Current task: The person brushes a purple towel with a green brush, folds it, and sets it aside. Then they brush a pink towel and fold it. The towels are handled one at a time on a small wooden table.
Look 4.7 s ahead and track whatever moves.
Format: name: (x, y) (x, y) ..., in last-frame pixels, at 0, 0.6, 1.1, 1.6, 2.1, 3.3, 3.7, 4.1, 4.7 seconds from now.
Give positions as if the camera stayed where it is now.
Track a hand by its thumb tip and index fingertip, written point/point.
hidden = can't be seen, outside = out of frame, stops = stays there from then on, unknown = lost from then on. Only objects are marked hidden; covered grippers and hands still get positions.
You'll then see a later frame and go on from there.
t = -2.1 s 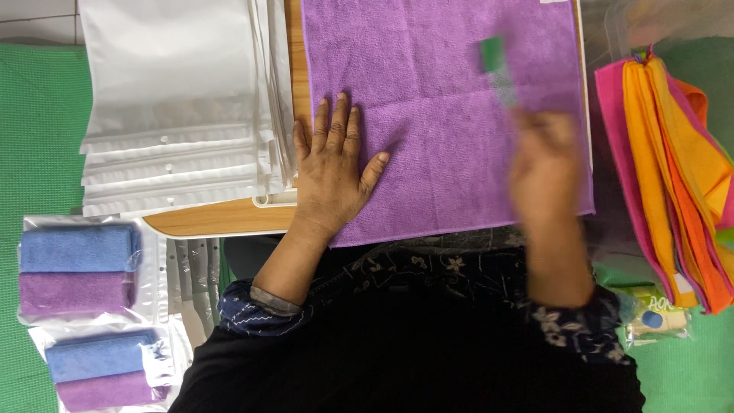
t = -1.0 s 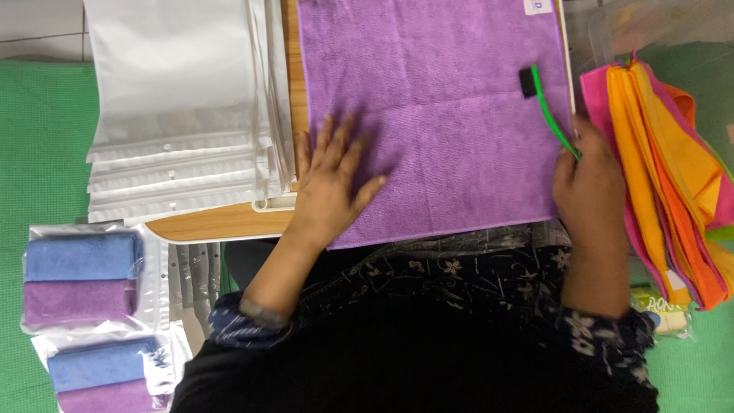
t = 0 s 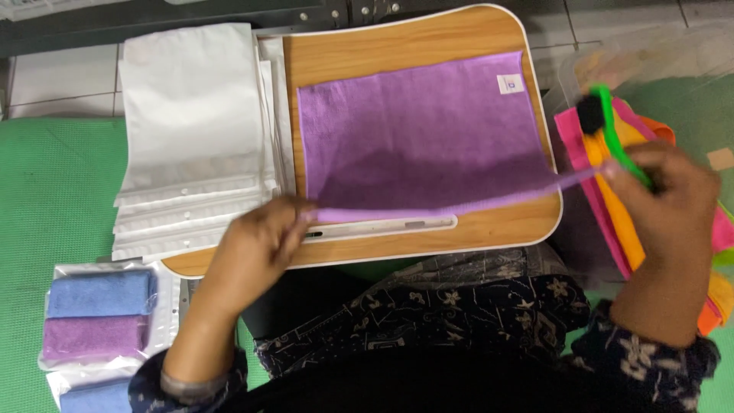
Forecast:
purple towel: (422, 149) (434, 141) (437, 144) (451, 88) (458, 144) (428, 122) stops
green brush: (612, 140) (509, 55) (527, 49) outside outside (412, 177) (561, 124) (458, 146) (453, 126)
left hand: (312, 219)/(315, 215) (320, 113)/(322, 108) (326, 123)/(327, 114) (311, 103)/(297, 93) (304, 149)/(292, 140) (369, 177)/(344, 143) (364, 178)/(340, 141) stops
right hand: (604, 166)/(618, 168) (531, 76)/(529, 68) (537, 81)/(535, 67) (624, 24)/(643, 4) (616, 38)/(641, 11) (470, 201)/(445, 182) (573, 178)/(569, 146) (493, 194)/(482, 178) (489, 172)/(474, 151)

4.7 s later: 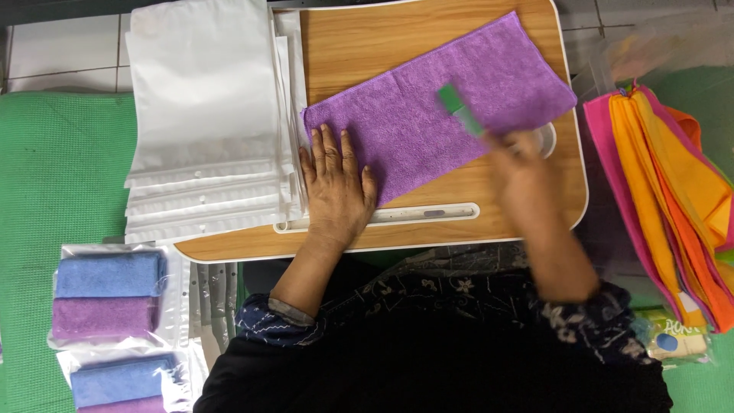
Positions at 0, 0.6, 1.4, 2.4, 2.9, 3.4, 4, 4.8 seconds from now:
purple towel: (439, 109) (439, 109) (439, 109) (439, 109) (439, 109) (439, 109) (428, 118) (402, 150)
green brush: (466, 116) (456, 94) (516, 52) (437, 178) (453, 154) (555, 96) (532, 24) (412, 31)
left hand: (368, 171)/(344, 131) (369, 172)/(343, 133) (369, 170)/(343, 130) (369, 174)/(343, 131) (372, 173)/(347, 130) (388, 181)/(370, 150) (412, 244)/(400, 194) (406, 218)/(368, 173)
right hand: (501, 166)/(486, 144) (490, 141)/(475, 116) (543, 105)/(524, 75) (485, 220)/(470, 205) (502, 196)/(487, 173) (571, 139)/(564, 111) (547, 63)/(539, 41) (445, 54)/(430, 34)

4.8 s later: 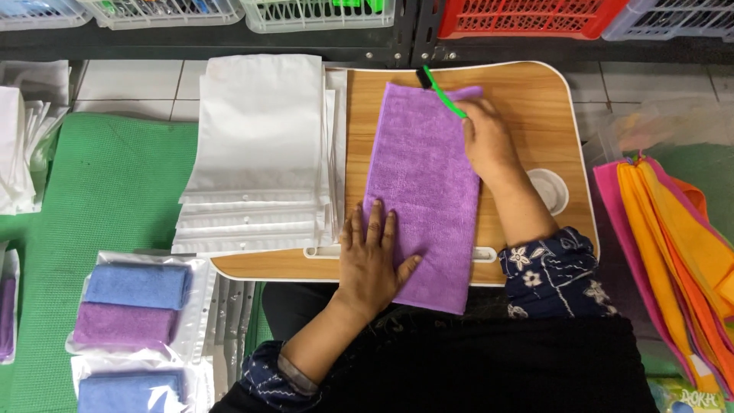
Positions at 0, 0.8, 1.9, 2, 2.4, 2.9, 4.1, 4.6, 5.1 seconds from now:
purple towel: (424, 195) (419, 174) (413, 152) (412, 152) (410, 155) (405, 150) (405, 150) (409, 149) (408, 169)
green brush: (443, 96) (487, 129) stops
left hand: (425, 257)/(392, 212) (373, 267)/(388, 246) (370, 195)/(370, 160) (370, 195)/(371, 159) (375, 191)/(367, 161) (374, 190)/(365, 159) (436, 211)/(416, 164) (438, 210)/(417, 164) (357, 150)/(350, 150)
right hand: (468, 117)/(457, 99) (456, 277)/(439, 204) (465, 176)/(473, 153) (464, 173)/(477, 153) (459, 172)/(456, 154) (406, 188)/(413, 151) (437, 139)/(436, 116) (449, 113)/(455, 66) (448, 167)/(437, 165)

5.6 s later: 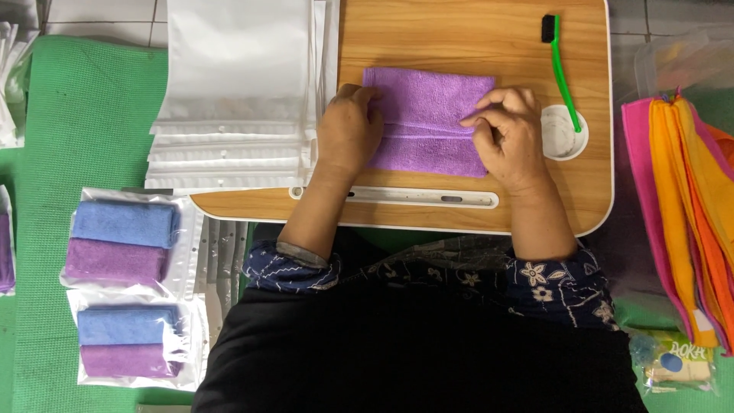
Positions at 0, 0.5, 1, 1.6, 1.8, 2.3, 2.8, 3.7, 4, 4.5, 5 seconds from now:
purple towel: (428, 122) (427, 123) (431, 111) (430, 115) (431, 115) (429, 115) (437, 117) (534, 10) (528, 2) (539, 8) outside
green brush: (559, 71) (559, 71) (559, 71) (559, 71) (559, 71) (559, 71) (559, 71) (559, 71) (559, 71) (575, 60) (583, 14)
left hand: (371, 106)/(376, 95) (357, 106)/(357, 58) (357, 89)/(370, 64) (376, 107)/(371, 97) (368, 117)/(371, 104) (377, 127)/(360, 96) (377, 128)/(371, 94) (460, 27)/(459, 13) (458, 32)/(456, 12) (462, 34)/(460, 14) (473, 38)/(477, 2)
right hand: (478, 122)/(467, 125) (485, 128)/(482, 62) (486, 108)/(486, 80) (492, 134)/(485, 115) (493, 134)/(483, 118) (481, 133)/(499, 92) (481, 140)/(498, 103) (584, 22)/(584, 12) (583, 25)/(586, 22) (558, 137)/(549, 123) (537, 87)/(540, 59)

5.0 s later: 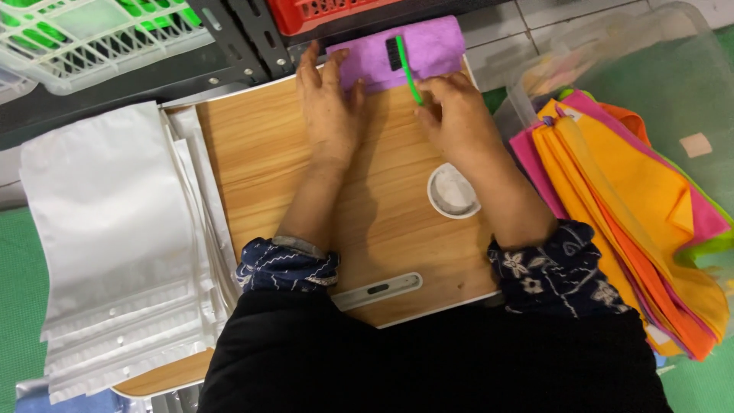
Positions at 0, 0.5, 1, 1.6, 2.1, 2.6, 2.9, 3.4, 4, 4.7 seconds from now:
green brush: (407, 71) (430, 78) (430, 78) (430, 78) (430, 78) (430, 78) (430, 78) (430, 78) (435, 69) (438, 62)
pink towel: (536, 179) (536, 179) (576, 206) (611, 209) outside (649, 207) (628, 193) (405, 146) (349, 134) (348, 136)
bunch of yellow and orange towels: (625, 212) (637, 180) (659, 188) (660, 185) (664, 190) (677, 199) (627, 160) stops
left hand: (357, 82)/(346, 53) (494, 117)/(512, 101) (514, 141)/(511, 129) (570, 127)/(582, 122) (661, 50)/(702, 34) (655, 108)/(711, 104) (688, 98)/outside (208, 48)/(169, 39) (160, 60)/(172, 20) (355, 196)/(334, 161)
right hand: (426, 110)/(418, 86) (530, 169)/(559, 93) (566, 144)/(551, 122) (567, 162)/(559, 123) (588, 144)/(576, 136) (548, 133)/(540, 110) (573, 141)/(571, 123) (623, 104)/(620, 91) outside (438, 70)/(438, 49)

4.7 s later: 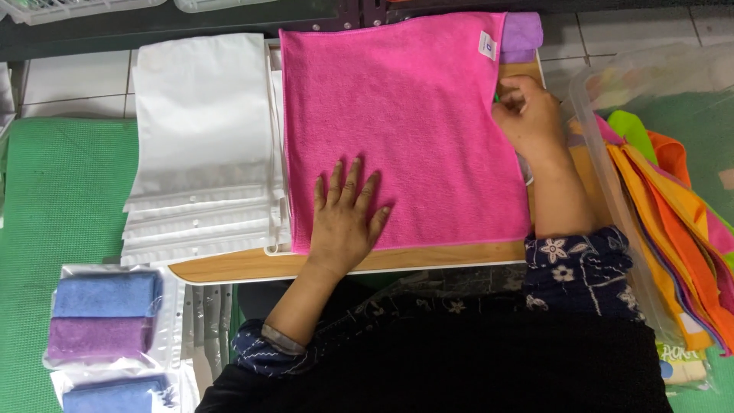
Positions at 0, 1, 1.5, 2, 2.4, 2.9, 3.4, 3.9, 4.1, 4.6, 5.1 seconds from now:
green brush: (498, 99) (485, 179) (480, 186) (387, 225) (505, 195) (554, 218) (450, 233) (381, 256) (463, 212) (379, 231) (435, 196)
left hand: (392, 207)/(380, 170) (399, 212)/(386, 173) (380, 212)/(362, 171) (382, 214)/(353, 169) (385, 216)/(359, 170) (389, 217)/(365, 170) (378, 216)/(355, 169) (369, 218)/(347, 172) stops
right hand: (494, 105)/(498, 86) (504, 200)/(507, 183) (512, 212)/(505, 193) (428, 267)/(405, 247) (524, 250)/(512, 222) (567, 270)/(562, 241) (493, 285)/(477, 259) (429, 283)/(406, 260) (492, 265)/(476, 232) (415, 269)/(404, 251) (459, 249)/(448, 221)

